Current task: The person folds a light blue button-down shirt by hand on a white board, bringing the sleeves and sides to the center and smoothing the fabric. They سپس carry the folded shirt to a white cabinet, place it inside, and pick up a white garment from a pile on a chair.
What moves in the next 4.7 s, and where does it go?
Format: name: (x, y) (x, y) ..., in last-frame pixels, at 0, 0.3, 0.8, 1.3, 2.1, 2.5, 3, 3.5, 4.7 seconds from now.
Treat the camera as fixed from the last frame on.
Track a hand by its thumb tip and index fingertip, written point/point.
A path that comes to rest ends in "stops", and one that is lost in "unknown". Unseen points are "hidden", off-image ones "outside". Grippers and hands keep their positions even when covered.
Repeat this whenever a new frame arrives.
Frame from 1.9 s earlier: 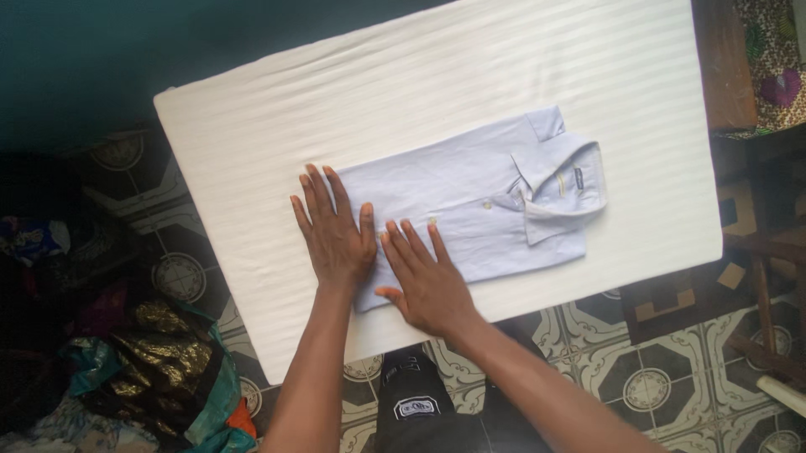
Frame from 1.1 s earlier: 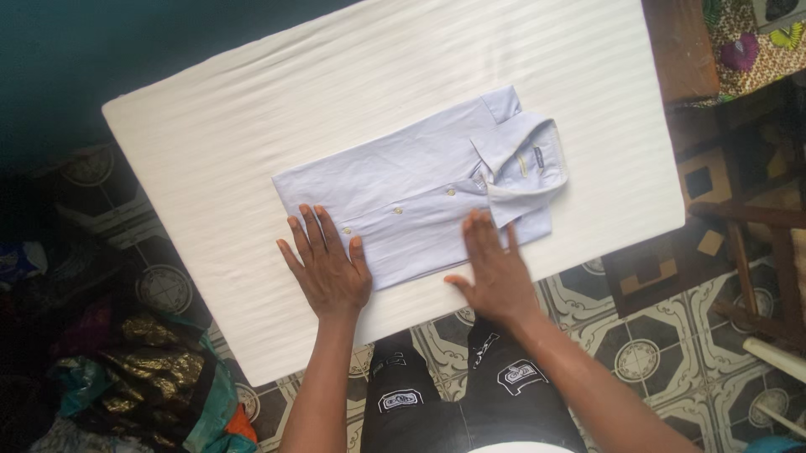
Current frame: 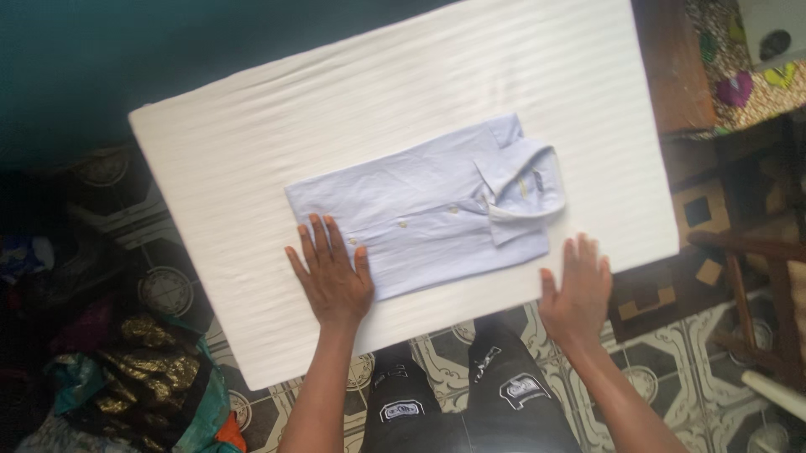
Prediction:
light blue button-down shirt: (424, 209) (424, 209) (424, 209) (424, 209) (424, 209) (424, 209) (424, 217) (400, 210) (406, 178)
left hand: (364, 249)/(327, 217) (368, 225)/(340, 189) (376, 234)/(319, 185) (380, 251)/(335, 213) (367, 245)/(331, 208) (354, 251)/(306, 223) (376, 283)/(380, 296) (352, 256)/(342, 254) (374, 287)/(366, 289)
right hand: (529, 274)/(560, 236) (376, 236)/(381, 187) (382, 221)/(384, 174) (380, 216)/(383, 170) (483, 307)/(503, 253) (557, 229)/(591, 195) (383, 186)/(379, 154) (370, 163)/(370, 142) (484, 260)/(502, 250)

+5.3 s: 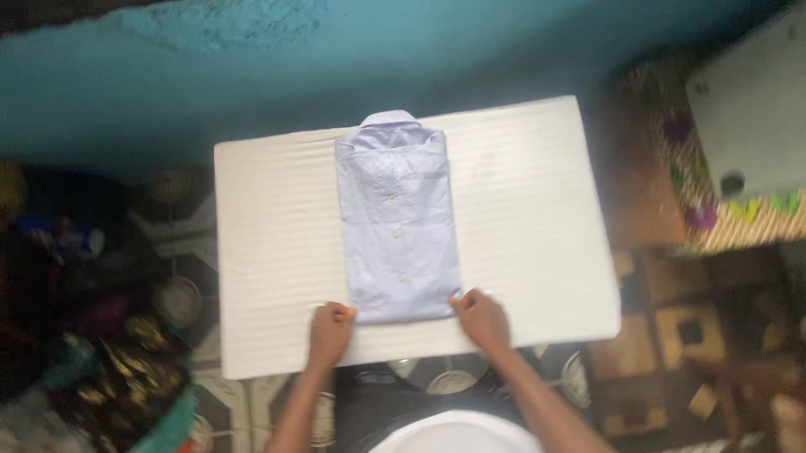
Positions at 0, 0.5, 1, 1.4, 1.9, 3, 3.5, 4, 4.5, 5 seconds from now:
left hand: (355, 310)/(344, 313) (352, 314)/(343, 318) (364, 309)/(351, 297) (407, 285)/(398, 254) (410, 286)/(399, 253) (418, 297)/(395, 259) (411, 286)/(399, 251) (414, 286)/(398, 250) (414, 286)/(398, 250) (416, 291)/(401, 264)
right hand: (451, 301)/(467, 311) (451, 303)/(467, 309) (454, 295)/(461, 288) (417, 285)/(430, 247) (407, 274)/(423, 231) (313, 215)/(336, 172) (396, 273)/(401, 222) (390, 231)/(394, 181) (389, 182)/(399, 144) (333, 197)/(350, 160)

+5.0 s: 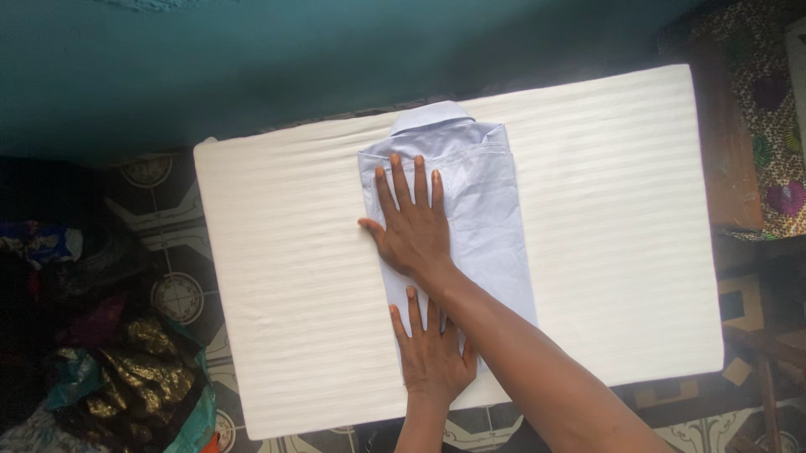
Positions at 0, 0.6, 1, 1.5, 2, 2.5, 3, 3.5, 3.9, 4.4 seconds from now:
left hand: (474, 332)/(451, 295) (483, 348)/(448, 287) (482, 351)/(448, 286) (476, 331)/(454, 287) (464, 327)/(453, 288) (450, 263)/(436, 224) (449, 264)/(434, 226) (452, 279)/(416, 230) (455, 263)/(408, 224) (450, 262)/(435, 223)
right hand: (363, 219)/(382, 167) (354, 274)/(377, 212) (332, 248)/(363, 184) (468, 341)/(491, 280) (478, 303)/(497, 255) (483, 234)/(508, 190) (447, 198)/(462, 145) (373, 221)/(393, 169) (353, 241)/(366, 187) (440, 237)/(437, 181)

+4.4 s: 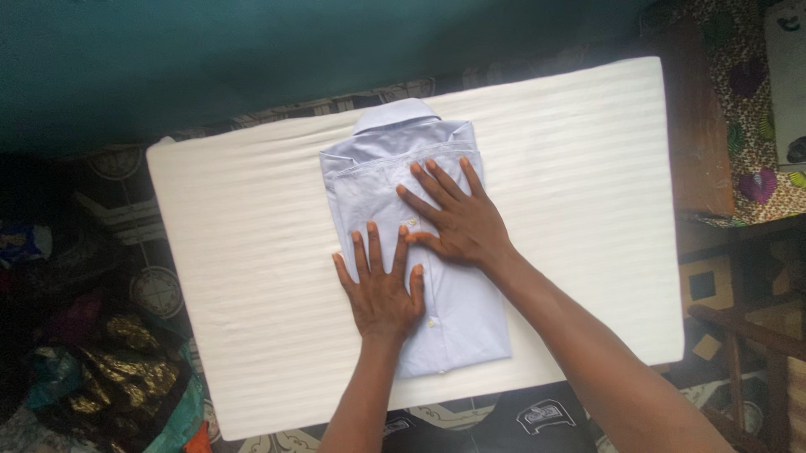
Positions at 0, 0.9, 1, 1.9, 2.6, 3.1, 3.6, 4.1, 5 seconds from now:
left hand: (419, 266)/(402, 227) (418, 269)/(401, 230) (415, 267)/(399, 228) (407, 271)/(382, 234) (435, 344)/(409, 299) (407, 349)/(383, 312) (394, 369)/(380, 329) (427, 393)/(422, 352) (393, 347)/(362, 324)
right hand: (407, 242)/(402, 185) (468, 307)/(503, 259) (437, 338)/(459, 282) (432, 341)/(447, 288) (437, 329)/(451, 280) (437, 387)/(425, 338) (448, 394)/(439, 340) (491, 369)/(512, 316) (503, 333)/(518, 312)

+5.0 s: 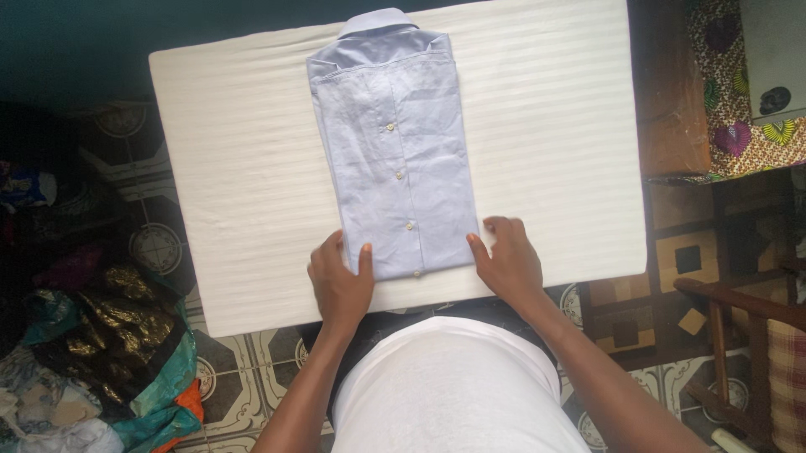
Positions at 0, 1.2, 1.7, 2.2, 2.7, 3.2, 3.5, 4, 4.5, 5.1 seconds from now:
light blue button-down shirt: (395, 150) (396, 154) (409, 192) (410, 177) (407, 170) stops
left hand: (368, 250)/(341, 230) (350, 273)/(368, 256) (346, 255)/(350, 244) (348, 162)/(342, 165) (398, 188)/(392, 155) (405, 191)/(392, 152) (406, 178)/(389, 135) (412, 184)/(376, 130) (400, 179)/(367, 137) (415, 202)/(388, 157)
right hand: (472, 240)/(488, 225) (491, 249)/(462, 236) (503, 233)/(496, 225) (467, 147)/(470, 146) (420, 186)/(427, 150) (418, 187)/(447, 141) (412, 180)/(437, 132) (409, 188)/(435, 125) (426, 178)/(458, 131) (433, 194)/(449, 151)

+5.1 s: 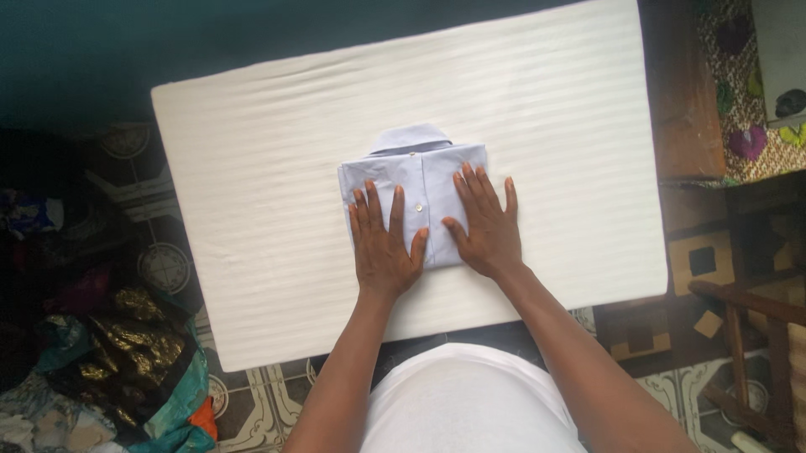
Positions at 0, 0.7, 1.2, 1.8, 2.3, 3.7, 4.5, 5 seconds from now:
light blue button-down shirt: (417, 201) (417, 201) (417, 201) (420, 199) (415, 210) (442, 205) stops
left hand: (425, 228)/(396, 185) (409, 203)/(361, 161) (420, 194)/(388, 154) (388, 195)/(360, 161) (467, 246)/(415, 201) (435, 220)/(393, 171) (404, 197)/(389, 159) (406, 197)/(389, 160)
right hand: (443, 219)/(459, 174) (428, 202)/(469, 143) (425, 200)/(444, 149) (458, 202)/(502, 175) (458, 199)/(459, 192) (436, 226)/(480, 169) (405, 147)/(413, 145) (412, 140)/(392, 135)

